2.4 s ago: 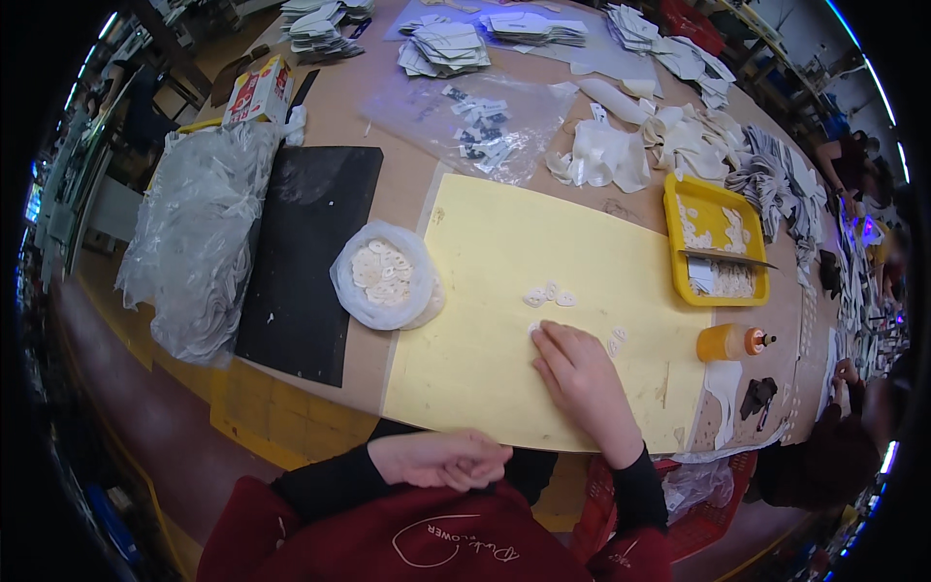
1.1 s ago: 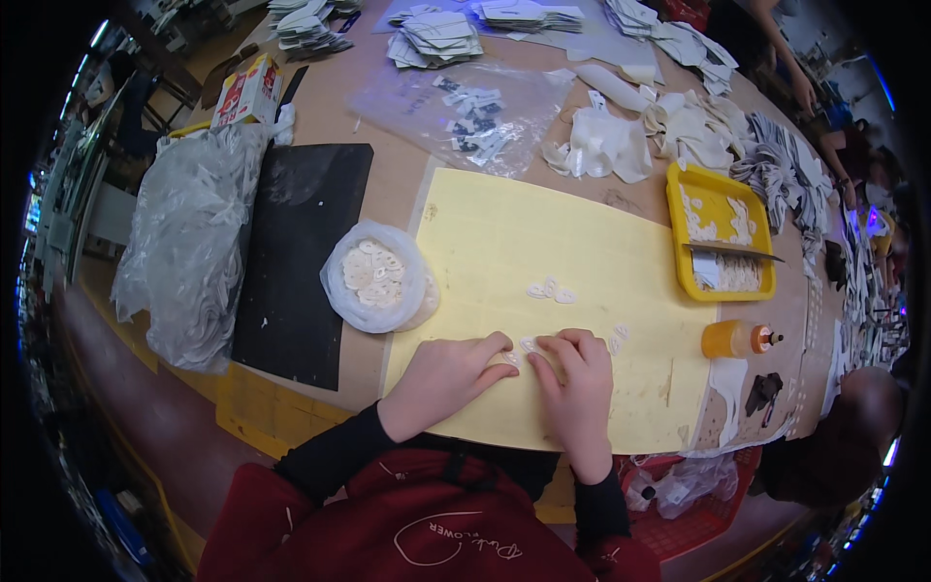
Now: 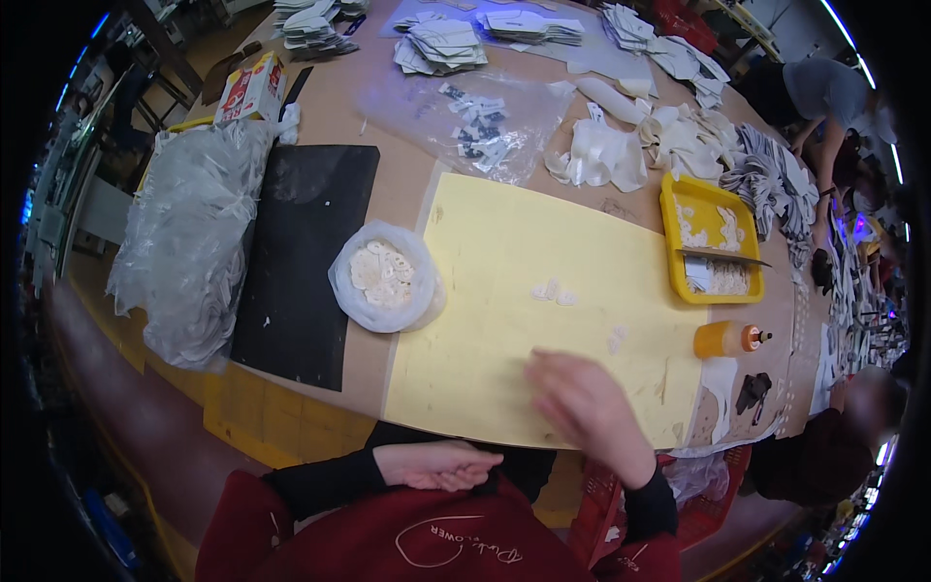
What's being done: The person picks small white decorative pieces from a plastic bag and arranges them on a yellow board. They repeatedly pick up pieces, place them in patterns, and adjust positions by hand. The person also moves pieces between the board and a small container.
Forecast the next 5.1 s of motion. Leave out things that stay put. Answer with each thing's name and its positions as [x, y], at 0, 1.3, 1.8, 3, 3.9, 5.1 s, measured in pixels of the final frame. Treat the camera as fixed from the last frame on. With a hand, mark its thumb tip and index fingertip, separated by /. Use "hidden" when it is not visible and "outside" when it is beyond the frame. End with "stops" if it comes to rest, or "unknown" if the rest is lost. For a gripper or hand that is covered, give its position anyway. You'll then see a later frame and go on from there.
small white oval piece: [566, 298] [562, 339] [538, 344] [538, 344] hidden hidden
left hand: [494, 453]/[467, 470] [503, 388]/[524, 360] [448, 368]/[458, 358] [496, 408]/[528, 435] [492, 461]/[456, 476] [439, 329]/[447, 329]
right hand: [537, 402]/[526, 369] [565, 351]/[563, 334] [626, 338]/[631, 321] [571, 388]/[574, 330] [609, 364]/[606, 331] [673, 219]/[668, 204]

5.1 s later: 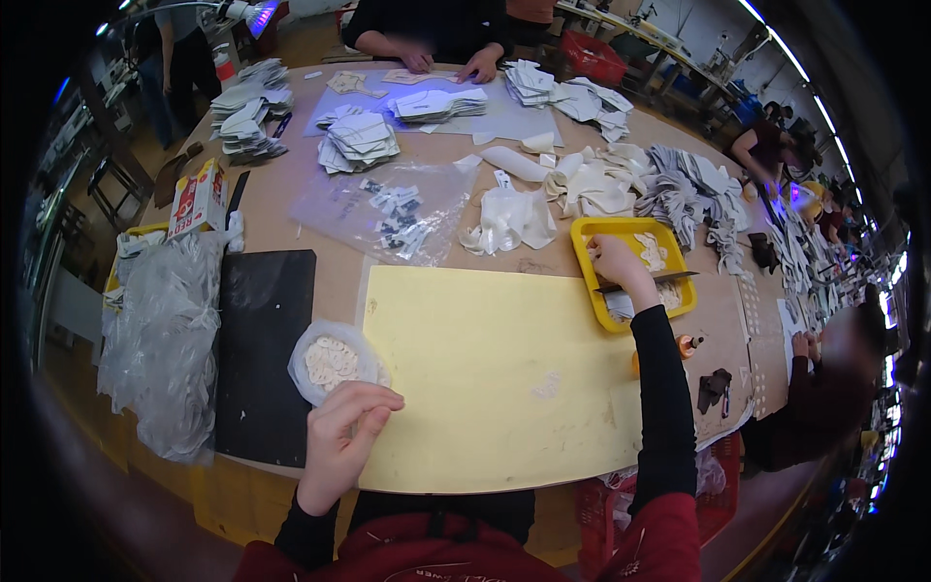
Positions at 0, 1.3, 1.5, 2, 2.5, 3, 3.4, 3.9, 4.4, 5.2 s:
small white oval piece: hidden [463, 390] [462, 403] [459, 435] [463, 451] hidden hidden hidden hidden hidden
small white oval piece: hidden [487, 420] [487, 420] [494, 431] [488, 442] hidden hidden hidden hidden hidden
left hand: [386, 409]/[393, 408] [455, 419]/[459, 389] [457, 415]/[465, 390] [451, 446]/[458, 430] [478, 537]/[494, 543] [447, 473]/[478, 483] [468, 487]/[479, 503] [486, 443]/[464, 448] [480, 434]/[476, 420] [481, 492]/[503, 501]
right hand: [595, 261]/[589, 248] [518, 388]/[506, 369] [521, 398]/[515, 381] [507, 436]/[506, 424] [504, 447]/[504, 432] [465, 492]/[453, 462] [485, 487]/[470, 465] [509, 427]/[510, 411] [501, 420]/[503, 407] [503, 436]/[494, 413]

